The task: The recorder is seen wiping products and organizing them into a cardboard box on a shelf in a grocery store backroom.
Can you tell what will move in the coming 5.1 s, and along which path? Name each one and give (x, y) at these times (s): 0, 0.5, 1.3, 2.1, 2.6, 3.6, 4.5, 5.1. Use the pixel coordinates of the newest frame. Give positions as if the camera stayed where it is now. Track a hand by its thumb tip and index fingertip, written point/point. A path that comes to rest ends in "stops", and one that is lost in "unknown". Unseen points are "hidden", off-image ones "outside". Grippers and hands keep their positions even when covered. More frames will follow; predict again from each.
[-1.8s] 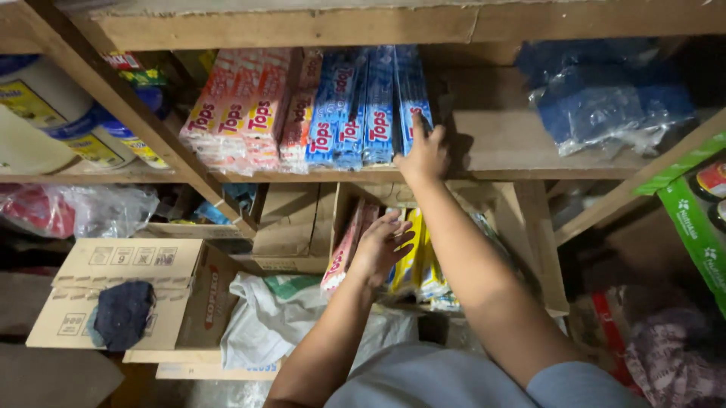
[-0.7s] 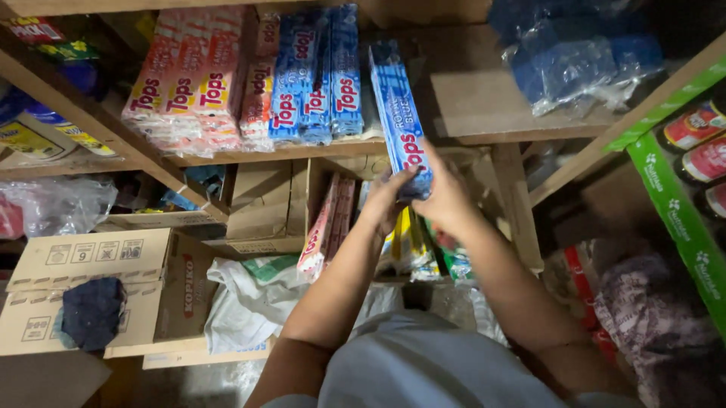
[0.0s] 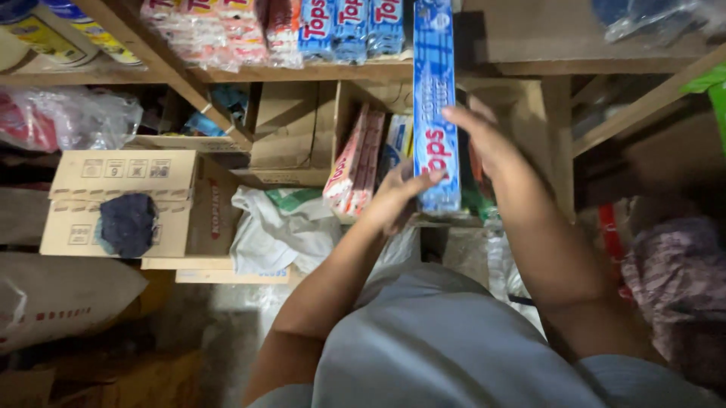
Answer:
blue Tops detergent bar packs: (436, 108) (410, 158) (399, 155) (399, 151) (396, 154) (406, 136) (397, 151) (397, 151)
orange and green wiping cloth: (476, 164) (437, 244) (450, 168) (553, 11) (487, 4) (449, 19) (515, 56) (473, 49)
left hand: (438, 175)/(442, 160) (405, 234)/(411, 211) (396, 186)/(407, 182) (410, 195)/(396, 137) (465, 175)/(456, 128) (457, 186)/(451, 134) (443, 197)/(442, 153) (440, 191)/(437, 154)
right hand: (448, 113)/(439, 100) (416, 171)/(407, 152) (459, 159)/(461, 121) (553, 39)/outside (501, 19)/outside (461, 40)/(437, 23) (525, 81)/(513, 71) (461, 68)/(455, 50)

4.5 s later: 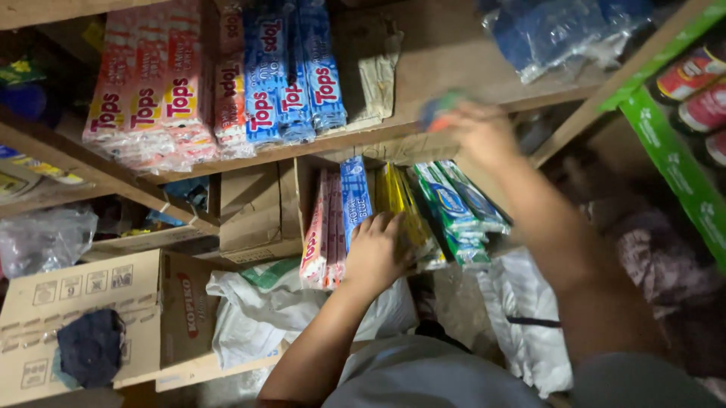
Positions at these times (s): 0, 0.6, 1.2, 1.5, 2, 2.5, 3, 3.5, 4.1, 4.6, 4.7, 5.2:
orange and green wiping cloth: (442, 112) (404, 116) (573, 135) (513, 147) (506, 148) (515, 160) (500, 167) (435, 163) (457, 126) (408, 171) (404, 181) (387, 207)
green Champion detergent bar: (447, 204) (447, 204) (447, 204) (447, 204) (447, 204) (444, 190) (457, 189) (453, 199) (444, 195) (424, 147) (410, 138) (327, 170)
left hand: (411, 254)/(400, 213) (407, 250)/(395, 216) (410, 236)/(400, 203) (485, 204)/(466, 171) (464, 190)/(422, 167) (476, 207)/(433, 185) (473, 216)/(428, 175) (462, 258)/(409, 181) (418, 279)/(394, 200) (426, 249)/(382, 183) (430, 235)/(365, 174) (372, 181)/(374, 175)
right hand: (457, 131)/(444, 125) (397, 133)/(387, 120) (579, 129)/(575, 117) (532, 152)/(523, 129) (525, 152)/(509, 129) (544, 145)/(525, 136) (512, 165)/(504, 150) (446, 177)/(437, 165) (484, 114)/(456, 112) (444, 168)/(426, 172) (417, 185)/(410, 171) (400, 225)/(386, 186)

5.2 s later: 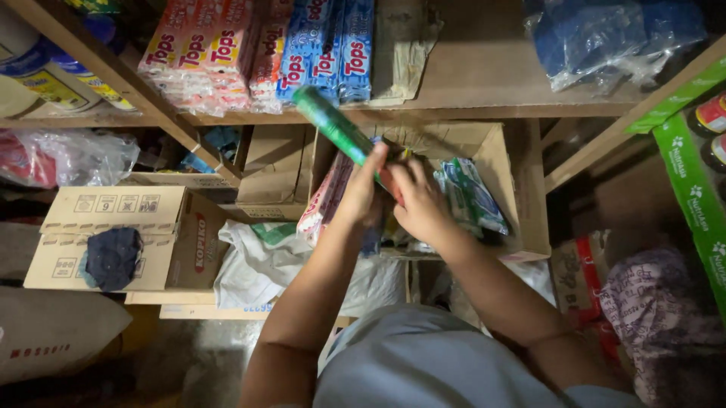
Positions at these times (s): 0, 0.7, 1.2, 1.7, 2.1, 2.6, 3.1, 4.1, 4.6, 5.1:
orange and green wiping cloth: (391, 181) (435, 179) (450, 189) (445, 181) (453, 175) (413, 148) (447, 162) (472, 133) (503, 145) (524, 222)
green Champion detergent bar: (344, 136) (347, 154) (342, 158) (347, 162) (353, 163) (349, 164) (331, 141) (405, 213) (428, 194) (477, 126)
left hand: (383, 154)/(388, 151) (354, 146)/(366, 138) (350, 152)/(341, 137) (366, 159)/(352, 143) (372, 160)/(358, 142) (375, 165)/(361, 147) (339, 134)/(333, 127) (424, 218)/(430, 198) (440, 203)/(444, 190) (505, 128)/(468, 91)
right hand: (401, 202)/(394, 161) (436, 201)/(442, 176) (482, 167)/(443, 149) (442, 177)/(449, 156) (454, 172)/(463, 160) (410, 173)/(410, 147) (445, 177)/(441, 155) (473, 130)/(476, 113) (517, 132)/(518, 112) (519, 187)/(503, 167)

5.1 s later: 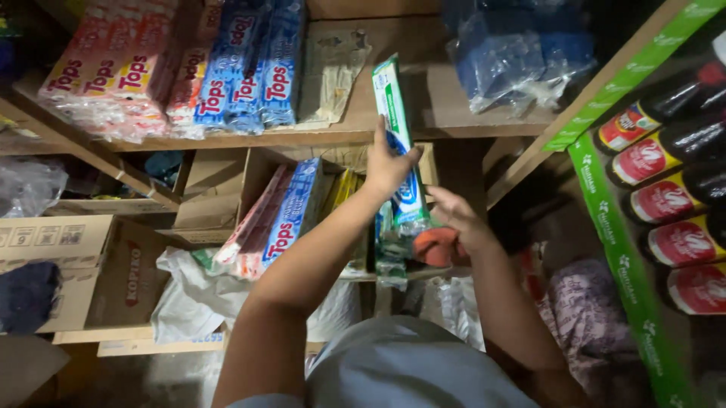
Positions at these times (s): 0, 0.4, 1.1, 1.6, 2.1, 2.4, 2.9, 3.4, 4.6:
orange and green wiping cloth: (437, 246) (439, 198) (423, 166) (444, 186) (412, 225) (413, 193) (313, 240) (333, 197) (334, 135)
green Champion detergent bar: (400, 147) (424, 122) (419, 80) stops
green Champion detergent bar: hidden hidden hidden (398, 211) (389, 211) (386, 211) (327, 194) (280, 217) (292, 226)
left hand: (419, 152)/(383, 115) (434, 145)/(397, 117) (405, 159)/(402, 149) (396, 215)/(387, 198) (411, 270)/(400, 235) (401, 235)/(391, 215) (318, 196)/(330, 202) (274, 231)/(298, 229) (265, 254)/(288, 245)
right hand: (429, 212)/(416, 192) (441, 167)/(430, 159) (428, 128)/(414, 145) (475, 162)/(451, 156) (422, 252)/(403, 214) (414, 205)/(413, 186) (317, 251)/(306, 228) (339, 189)/(327, 181) (334, 156)/(337, 128)

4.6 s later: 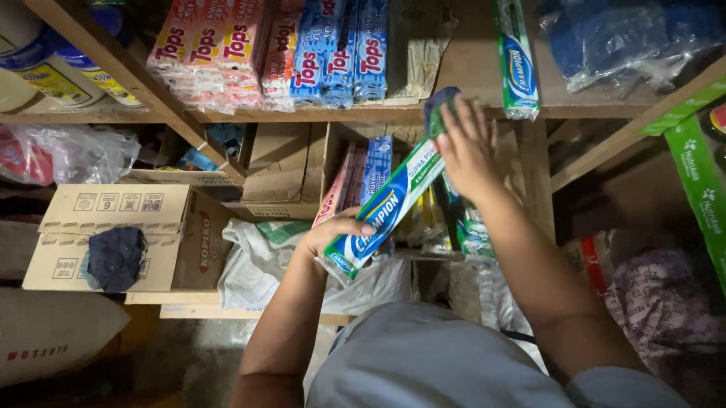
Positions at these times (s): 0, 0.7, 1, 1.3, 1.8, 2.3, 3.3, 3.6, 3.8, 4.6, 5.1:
orange and green wiping cloth: (444, 113) (480, 133) (511, 128) (529, 129) (498, 114) (417, 153) (442, 200) (476, 170) (441, 168) (460, 164) (489, 148)
green Champion detergent bar: (391, 202) (408, 200) (423, 191) (428, 194) (436, 198) (427, 168) (342, 150) (335, 163) (336, 169) (331, 170) (374, 142)
left hand: (368, 228)/(383, 220) (374, 203)/(402, 217) (380, 196)/(403, 200) (385, 202)/(401, 218) (420, 206)/(443, 187) (411, 183)/(423, 165) (385, 158)/(384, 139) (376, 161)/(369, 139) (385, 166)/(375, 144) (387, 175)/(377, 153) (387, 176)/(391, 149)
right hand: (443, 134)/(445, 106) (494, 109)/(481, 112) (535, 106)/(514, 110) (541, 115)/(527, 112) (496, 122)/(504, 106) (420, 172)/(417, 146) (449, 224)/(440, 219) (505, 158)/(489, 137) (461, 159)/(439, 144) (459, 158)/(464, 154) (529, 131)/(492, 116)

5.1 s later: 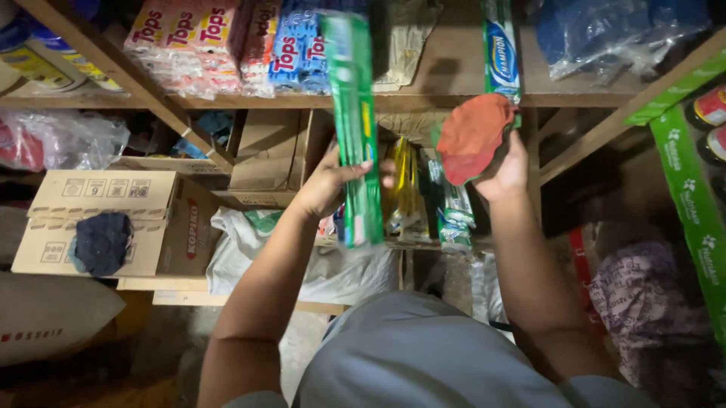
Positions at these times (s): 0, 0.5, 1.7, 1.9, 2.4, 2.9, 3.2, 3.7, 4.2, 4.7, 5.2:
orange and green wiping cloth: (474, 138) (469, 110) (498, 167) (489, 189) (516, 207) (533, 148) (538, 128) (523, 133) (525, 135) (510, 154) (418, 131)
green Champion detergent bar: (354, 130) (392, 191) (425, 149) (451, 141) (500, 91) (515, 54) (513, 43) (516, 36) (517, 41) (516, 54) (516, 54)
left hand: (366, 165)/(373, 137) (389, 195)/(399, 197) (429, 179)/(419, 152) (460, 170)/(443, 134) (516, 134)/(481, 96) (512, 114)/(498, 100) (515, 97)/(499, 87) (513, 90)/(500, 78) (520, 93)/(508, 80) (493, 133)/(472, 126) (397, 147)/(418, 141)
right hand: (514, 121)/(478, 105) (497, 94)/(466, 86) (501, 160)/(498, 136) (495, 184)/(491, 149) (509, 183)/(507, 173) (528, 111)/(520, 103) (531, 93)/(526, 84) (525, 91)/(528, 75) (532, 93)/(523, 92) (547, 132)/(529, 117) (423, 164)/(416, 134)

